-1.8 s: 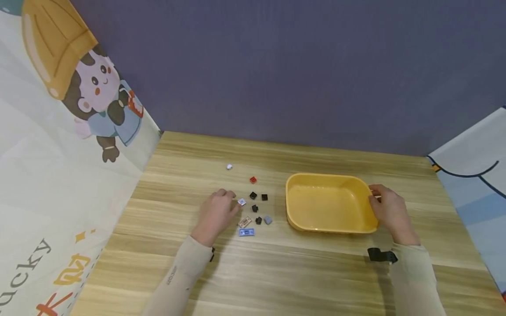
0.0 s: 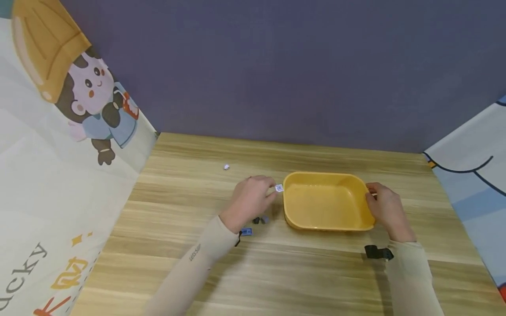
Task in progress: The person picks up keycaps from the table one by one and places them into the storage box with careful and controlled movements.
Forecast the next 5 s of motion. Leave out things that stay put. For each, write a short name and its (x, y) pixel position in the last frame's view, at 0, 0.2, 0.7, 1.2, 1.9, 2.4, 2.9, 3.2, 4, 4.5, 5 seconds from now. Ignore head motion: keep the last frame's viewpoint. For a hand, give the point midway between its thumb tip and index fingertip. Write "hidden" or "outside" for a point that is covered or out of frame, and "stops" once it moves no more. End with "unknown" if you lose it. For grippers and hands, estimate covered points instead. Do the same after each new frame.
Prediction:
white keycap: (279, 188) (291, 188) (309, 209) stops
red keycap: (250, 180) (250, 180) (250, 180) (250, 180) (250, 180) (249, 179) (259, 171) (277, 171) (301, 198) stops
left hand: (280, 191) (291, 192) (288, 186) (258, 181) (248, 186) (249, 184) (259, 177) (278, 177) (291, 181) (271, 179) (253, 191)

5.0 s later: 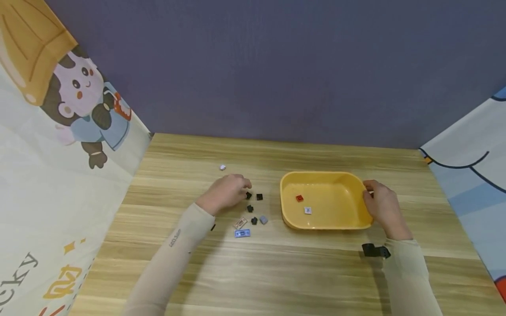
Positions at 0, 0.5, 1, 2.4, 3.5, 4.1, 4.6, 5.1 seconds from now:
black keycap: (248, 195) (247, 195) (247, 192) hidden (292, 219) stops
left hand: (250, 192) (247, 196) (247, 195) (300, 193) (268, 189) (259, 199) stops

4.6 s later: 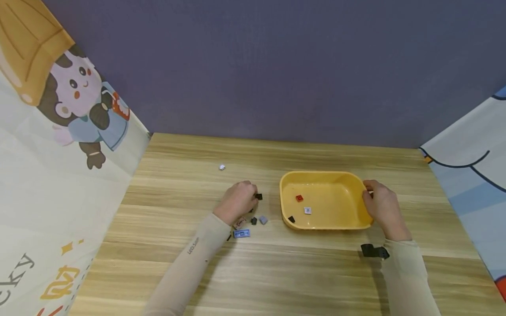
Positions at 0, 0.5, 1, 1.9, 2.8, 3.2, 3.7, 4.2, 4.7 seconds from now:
black keycap: (259, 196) (258, 196) (273, 187) (287, 213) stops
left hand: (257, 201) (259, 201) (272, 190) (292, 192) (238, 170) (221, 168) stops

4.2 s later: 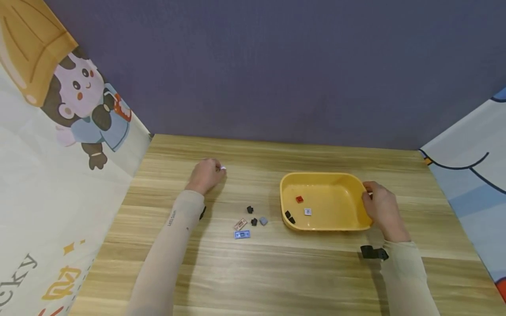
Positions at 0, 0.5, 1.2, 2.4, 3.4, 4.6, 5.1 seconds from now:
white keycap: (223, 168) (223, 168) (224, 168) (298, 170) (315, 195) stops
left hand: (224, 170) (224, 171) (226, 171) (300, 173) (321, 176) (253, 207) (253, 213)

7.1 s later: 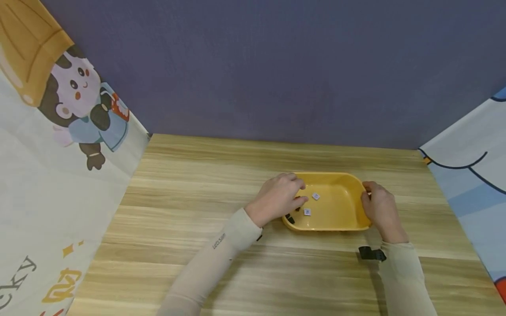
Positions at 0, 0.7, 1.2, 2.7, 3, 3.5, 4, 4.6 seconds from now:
long blue keycap: (243, 234) (243, 234) (243, 234) (243, 234) (245, 234) (256, 228) (298, 203) (320, 191)
left hand: (309, 196) (288, 193) (258, 205) (238, 237) (239, 239) (251, 232) (292, 206) (316, 194)

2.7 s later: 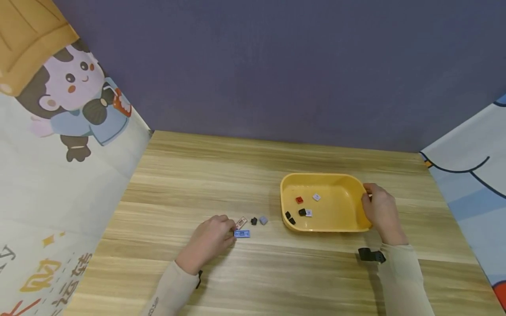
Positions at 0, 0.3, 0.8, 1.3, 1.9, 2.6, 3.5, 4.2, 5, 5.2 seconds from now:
long blue keycap: (242, 233) (243, 235) (254, 229) (298, 205) (320, 194) (310, 206) stops
long pale pink keycap: (241, 223) (241, 223) (241, 223) (241, 223) (241, 223) (241, 223) (241, 223) (240, 222) (246, 216) (256, 208)
left hand: (236, 238) (237, 239) (249, 232) (292, 209) (316, 197) (290, 193) (237, 228) (238, 233) (242, 221) (254, 214)

